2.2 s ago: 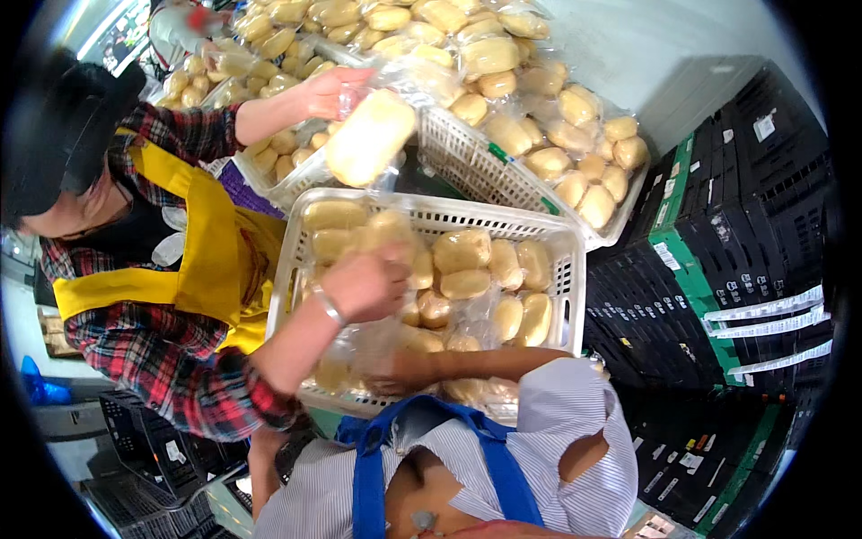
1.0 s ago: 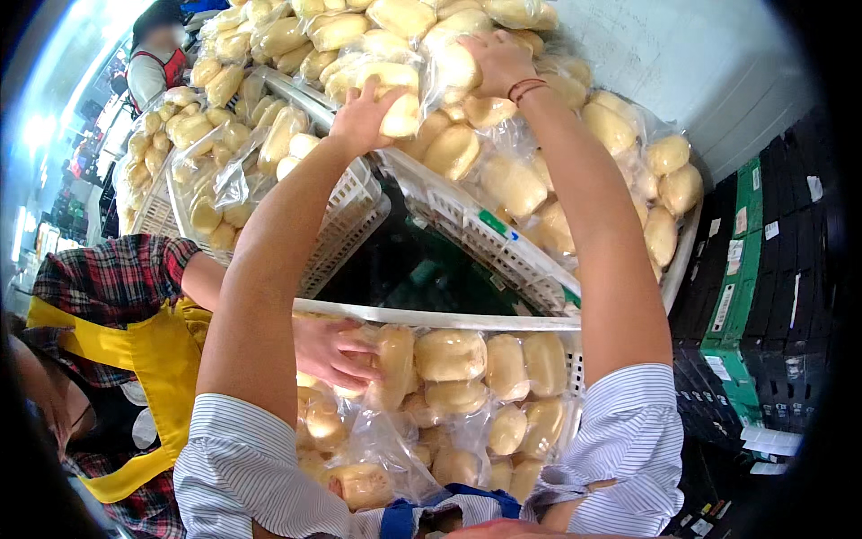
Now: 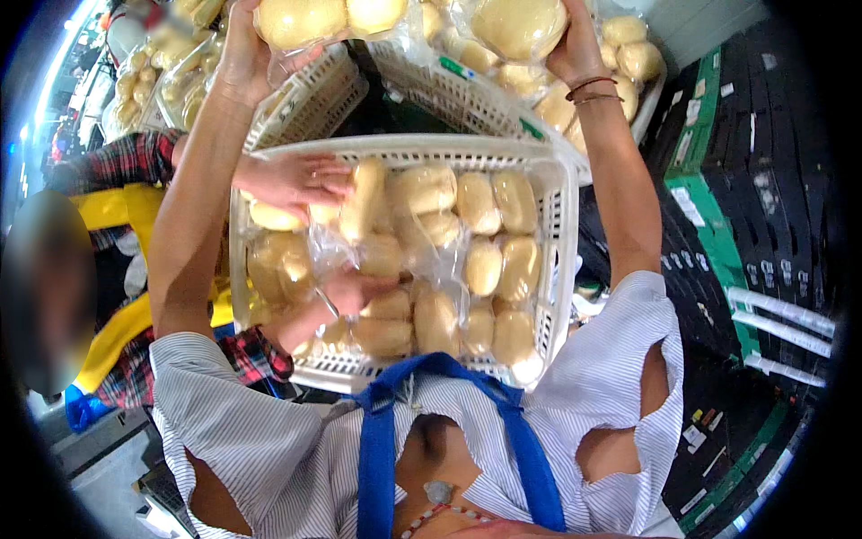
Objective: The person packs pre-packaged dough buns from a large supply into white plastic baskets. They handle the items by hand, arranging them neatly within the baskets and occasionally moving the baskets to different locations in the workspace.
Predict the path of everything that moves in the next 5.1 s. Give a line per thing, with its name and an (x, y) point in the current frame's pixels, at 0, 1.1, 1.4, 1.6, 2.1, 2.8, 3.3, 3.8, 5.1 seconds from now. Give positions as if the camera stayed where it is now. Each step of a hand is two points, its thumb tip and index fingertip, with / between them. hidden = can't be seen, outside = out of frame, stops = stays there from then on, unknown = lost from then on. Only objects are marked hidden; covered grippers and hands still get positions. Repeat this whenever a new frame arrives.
clear bag with two buns: (330, 19) (519, 222) (514, 197) (492, 221) (479, 197) (523, 181) (313, 233) stops
clear bag with one large bun: (516, 23) (629, 327) (611, 335) (603, 339) (578, 340) (525, 272) (516, 256) (527, 263) (491, 290)
left hand: outside (468, 249)/(521, 240) (468, 225)/(518, 217) (472, 263)/(508, 208) (522, 208)/(515, 191) (508, 215)/(535, 181) (476, 289)/(525, 235) (494, 285)/(510, 255) (429, 335)/(433, 317)
right hand: outside (654, 321)/(637, 290) (634, 336)/(620, 305) (625, 342)/(613, 311) (596, 343)/(591, 301) (510, 279)/(512, 259) (509, 273)/(506, 248) (556, 287)/(566, 253) (509, 318)/(501, 258)

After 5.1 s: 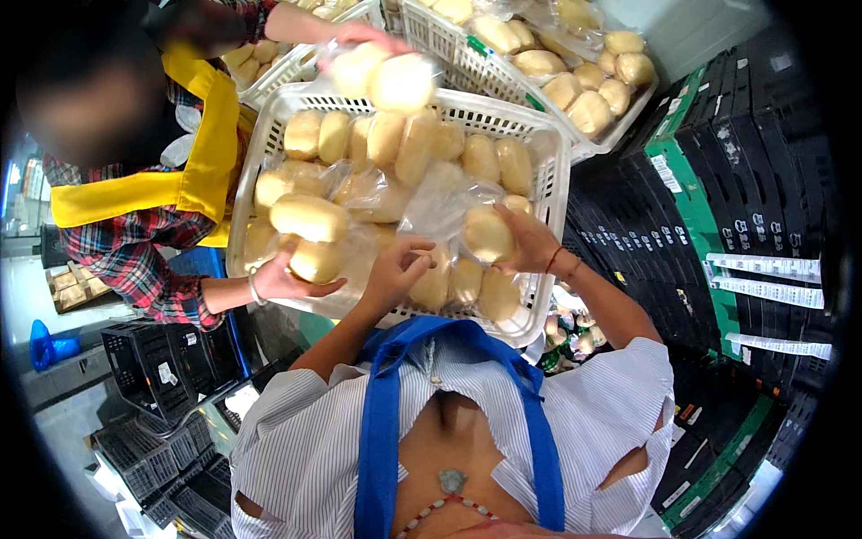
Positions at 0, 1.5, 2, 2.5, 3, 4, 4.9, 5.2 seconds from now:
clear bag with two buns: (384, 77) (384, 77) (384, 77) (384, 77) (384, 77) (320, 150) stops
clear bag with one large bun: (488, 233) (457, 289) (491, 281) (494, 283) (492, 273) stops
left hand: (427, 261)/(431, 247) (343, 351)/(346, 339) (375, 338)/(377, 320) (402, 261)/(397, 235) (385, 294)/(370, 261) (367, 159)/(337, 135) (369, 140)/(334, 116) (371, 147)/(338, 121)
right hand: (500, 267)/(498, 208) (439, 260)/(444, 237) (488, 294)/(494, 274) (467, 228)/(468, 196) (520, 239)/(521, 214) (540, 235)/(546, 212) (539, 231)/(551, 200) (545, 225)/(561, 196)

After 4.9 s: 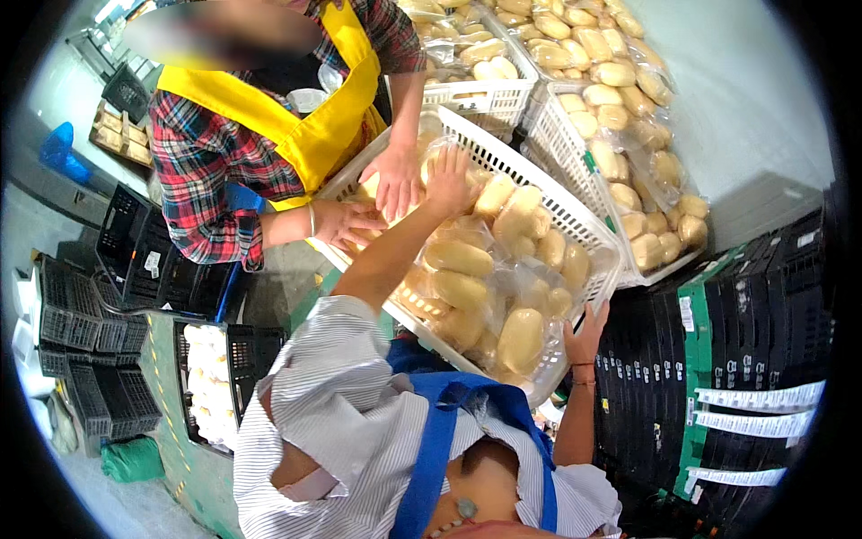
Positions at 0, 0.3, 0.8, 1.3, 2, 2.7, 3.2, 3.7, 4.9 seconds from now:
clear bag with two buns: (442, 175) (440, 174) (445, 180) (450, 181) (421, 211) (420, 214) hidden hidden (459, 202)
left hand: (480, 187)/(464, 152) (481, 192)/(464, 158) (391, 223)/(389, 205) (447, 186)/(431, 152) (436, 187)/(433, 157) (438, 186)/(438, 164) (421, 199)/(426, 182) (511, 192)/(524, 191) (445, 179)/(440, 168)
right hand: (569, 326)/(590, 304) (575, 324)/(598, 305) (582, 313)/(611, 304) (486, 213)/(506, 189) (436, 147)/(458, 144) (454, 174)/(471, 166) (450, 232)/(464, 214) (442, 157)/(459, 149) (454, 162)/(450, 171)

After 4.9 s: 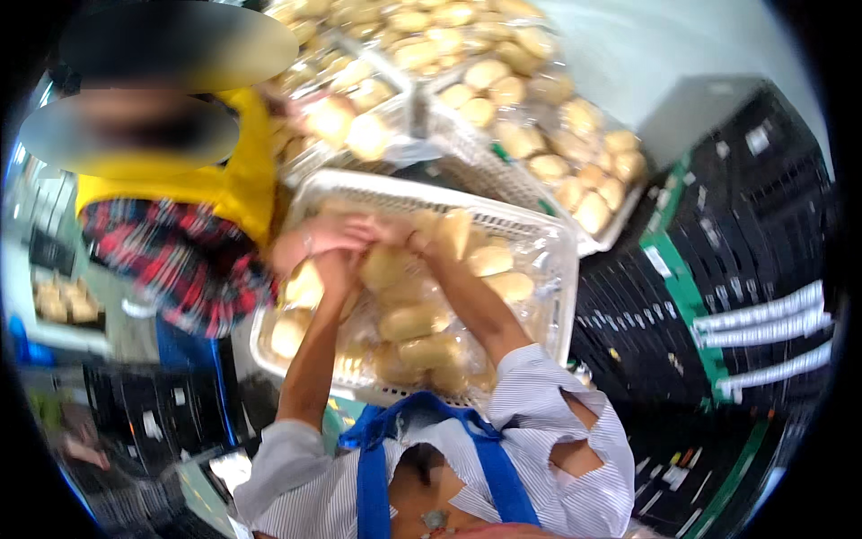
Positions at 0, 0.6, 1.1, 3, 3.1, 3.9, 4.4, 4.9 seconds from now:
clear bag with two buns: (388, 259) (386, 265) (386, 261) (372, 248) stops
left hand: (363, 245)/(354, 235) (378, 288)/(365, 271) (377, 294)/(364, 267) (248, 336)/(238, 324) (246, 329)/(237, 316) (406, 355)/(418, 330) (424, 434)/(438, 403) (474, 364)/(493, 362)
right hand: (365, 222)/(365, 229) (410, 248)/(413, 230) (451, 265)/(451, 243) (555, 364)/(560, 361) (555, 362)/(561, 358) (553, 309)/(545, 308) (584, 325)/(571, 321) (553, 335)/(580, 324)

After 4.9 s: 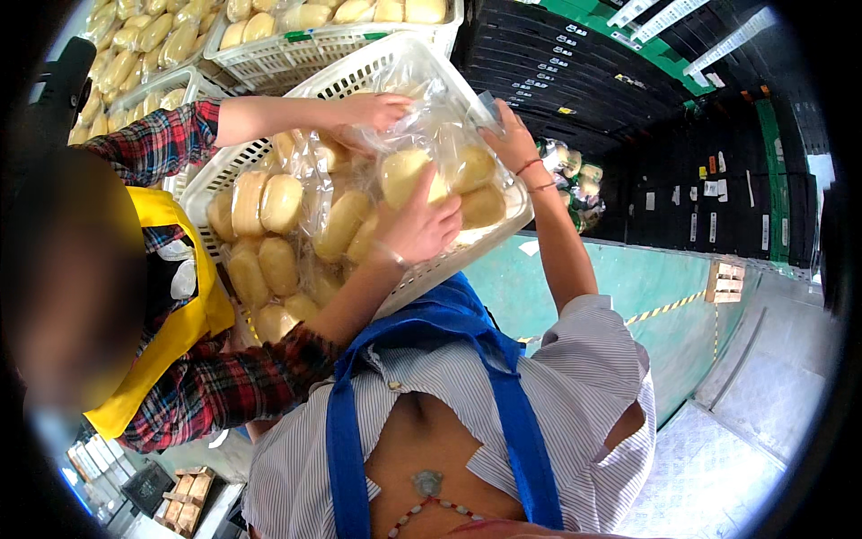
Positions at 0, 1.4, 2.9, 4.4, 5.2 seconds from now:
left hand: (427, 213)/(442, 197) (391, 196)/(398, 189) (331, 72)/(324, 52) (242, 278)/(246, 287) (246, 272)/(248, 278)
right hand: (480, 132)/(497, 104) (450, 183)/(454, 148) (454, 32)/(449, 23) (475, 113)/(475, 124) (476, 100)/(474, 117)

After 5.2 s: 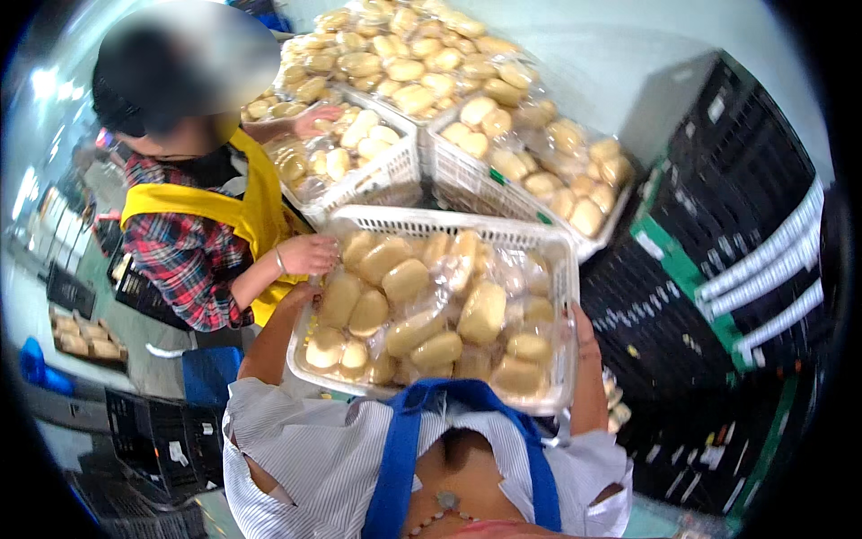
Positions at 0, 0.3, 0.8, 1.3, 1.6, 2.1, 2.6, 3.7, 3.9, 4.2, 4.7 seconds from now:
white plastic basket of bagged buns: (438, 310) (442, 319) (452, 356) (438, 419) (439, 450) (454, 462) (442, 466) (379, 463) (382, 462) (386, 462) (407, 463)
left hand: (324, 289)/(322, 293) (323, 283)/(322, 283) (331, 340)/(327, 345) (333, 398)/(331, 400) (329, 430)/(327, 433) (344, 463)/(343, 466) (339, 461)/(338, 462) (291, 471)/(292, 474) (294, 470)/(293, 473) (299, 460)/(298, 462) (301, 453)/(301, 457)
right hand: (573, 304)/(564, 316) (580, 322)/(569, 334) (603, 356)/(593, 362) (616, 406)/(605, 412) (607, 438)/(597, 441) (605, 435)/(596, 436) (593, 445)/(593, 439) (534, 429)/(535, 421) (536, 432)/(537, 422) (545, 444)/(547, 437) (555, 458)/(557, 449)

